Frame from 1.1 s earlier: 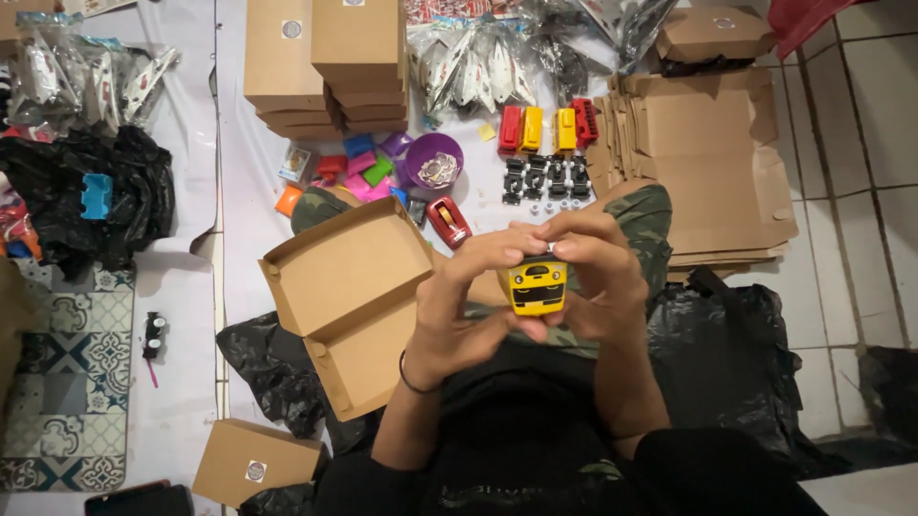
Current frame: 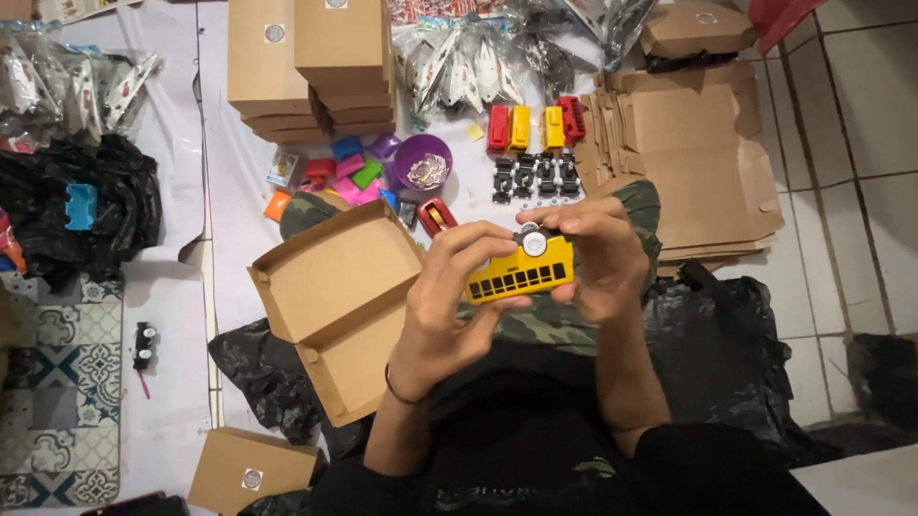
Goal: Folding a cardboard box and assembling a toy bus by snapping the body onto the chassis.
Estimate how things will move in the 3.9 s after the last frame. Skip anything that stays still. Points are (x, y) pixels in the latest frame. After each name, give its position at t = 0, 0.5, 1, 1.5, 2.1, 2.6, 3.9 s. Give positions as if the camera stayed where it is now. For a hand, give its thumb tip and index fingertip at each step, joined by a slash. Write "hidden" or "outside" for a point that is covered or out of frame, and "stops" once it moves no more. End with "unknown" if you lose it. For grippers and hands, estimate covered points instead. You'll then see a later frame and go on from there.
yellow toy bus: (519, 267) (516, 268) (509, 259) (513, 258) (515, 262) (513, 261) (499, 259)
left hand: (527, 291)/(515, 242) (530, 308)/(492, 235) (527, 326)/(470, 201) (502, 280)/(483, 197) (499, 277)/(488, 201) (507, 281)/(486, 201) (527, 298)/(497, 224)
right hand: (554, 302)/(566, 227) (524, 319)/(555, 217) (507, 297)/(537, 223) (476, 281)/(510, 210) (478, 300)/(525, 212) (476, 290)/(532, 203) (504, 284)/(532, 230)

